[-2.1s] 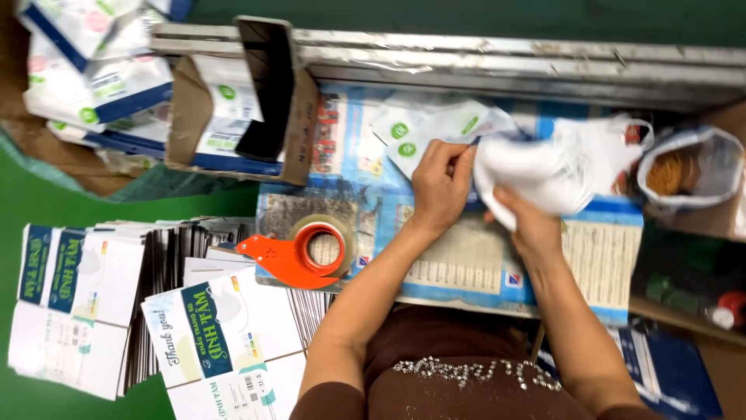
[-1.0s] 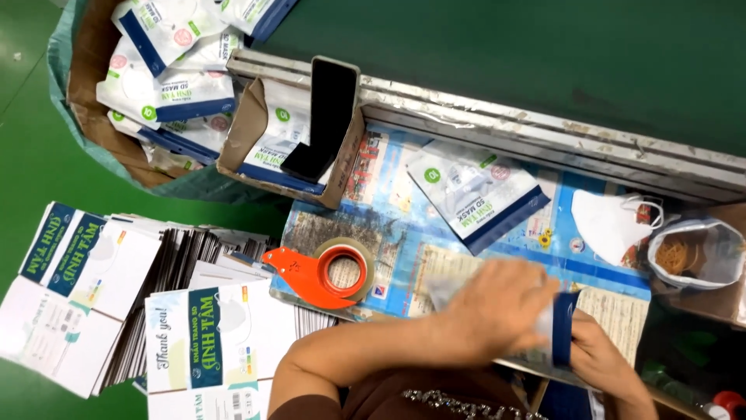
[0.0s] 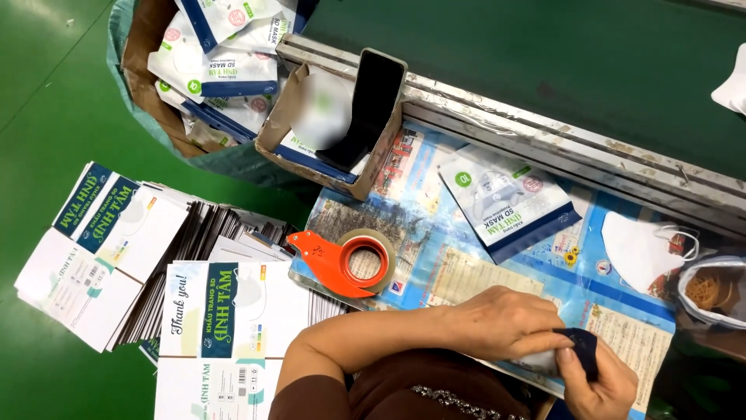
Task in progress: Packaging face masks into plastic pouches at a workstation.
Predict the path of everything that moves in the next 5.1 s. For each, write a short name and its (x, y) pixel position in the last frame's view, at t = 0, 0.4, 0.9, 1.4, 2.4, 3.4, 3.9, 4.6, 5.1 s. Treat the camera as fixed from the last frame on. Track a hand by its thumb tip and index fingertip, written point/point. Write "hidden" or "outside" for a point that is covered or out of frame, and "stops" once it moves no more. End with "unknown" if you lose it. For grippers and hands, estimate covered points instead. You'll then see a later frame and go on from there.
white and blue mask pouch: (539, 354) (522, 319) (425, 85) hidden hidden outside stops
stack of white face masks: (733, 84) (733, 84) (733, 84) (733, 84) (733, 84) (733, 84) (733, 84) outside outside
left hand: (561, 346)/(546, 335) (542, 296)/(529, 291) (358, 130)/(368, 150) (528, 286)/(529, 281) (530, 297)/(531, 294) (530, 299)/(531, 293) (538, 303)/(538, 300) stops
right hand: (561, 348)/(564, 335) (567, 351)/(571, 340) (653, 331)/(634, 365) (669, 158)/(662, 167) (653, 125)/(648, 136) (642, 134)/(671, 118) (651, 139)/(686, 126) (724, 122)/outside (743, 150)/outside

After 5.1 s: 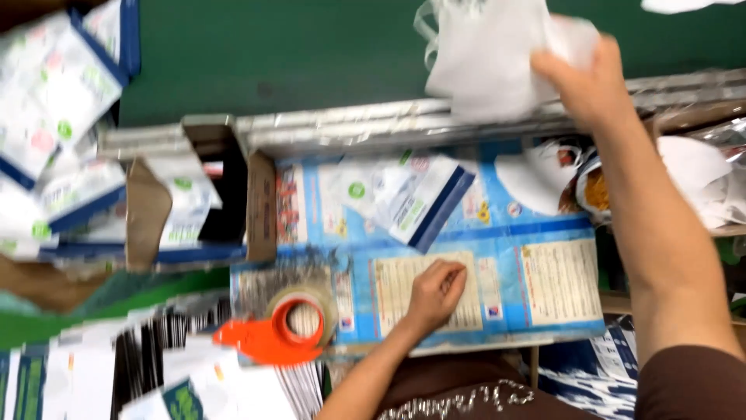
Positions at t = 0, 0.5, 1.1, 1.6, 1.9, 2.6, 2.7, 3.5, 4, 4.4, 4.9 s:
stack of white face masks: (501, 56) (423, 267) (418, 275) (446, 327) (456, 328) (496, 220) (494, 221) (460, 299) hidden hidden hidden
white and blue mask pouch: (406, 198) (406, 198) (406, 198) (406, 198) (406, 198) (386, 189) (388, 193) (413, 245) (437, 297) (450, 318) (460, 309)
left hand: (463, 275)/(460, 268) (422, 281)/(413, 253) (406, 317)/(409, 279) (437, 327)/(437, 301) (440, 314)/(447, 291) (421, 218)/(422, 213) (418, 221)/(420, 216) (461, 286)/(439, 261) (484, 324)/(471, 283) (491, 324)/(487, 308) (470, 294)/(468, 280)
right hand: (536, 59)/(538, 44) (460, 292)/(452, 241) (451, 295)/(452, 269) (445, 317)/(436, 279) (454, 315)/(439, 269) (468, 232)/(464, 216) (465, 234)/(463, 215) (459, 274)/(463, 258) (469, 292)/(463, 280) (475, 299)/(486, 252) (481, 291)/(481, 282)

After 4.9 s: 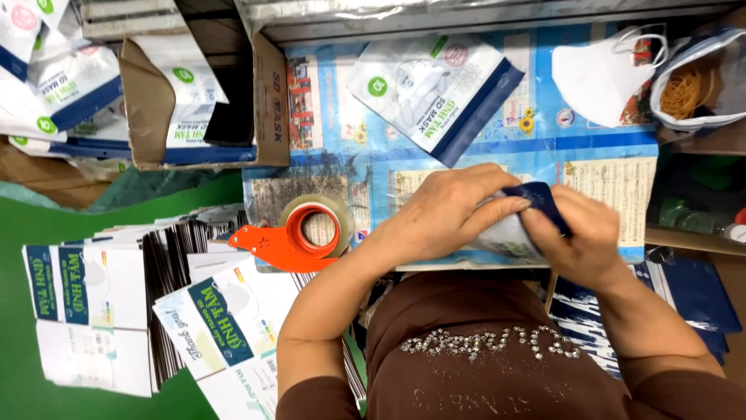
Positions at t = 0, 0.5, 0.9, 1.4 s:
white and blue mask pouch: (507, 222) (499, 217) (480, 194) outside
left hand: (520, 208)/(518, 192) (496, 191)/(493, 181) (426, 135)/(410, 143) (306, 143)/(296, 135)
right hand: (527, 209)/(529, 199) (514, 222)/(521, 225) (546, 186)/(535, 198) unknown

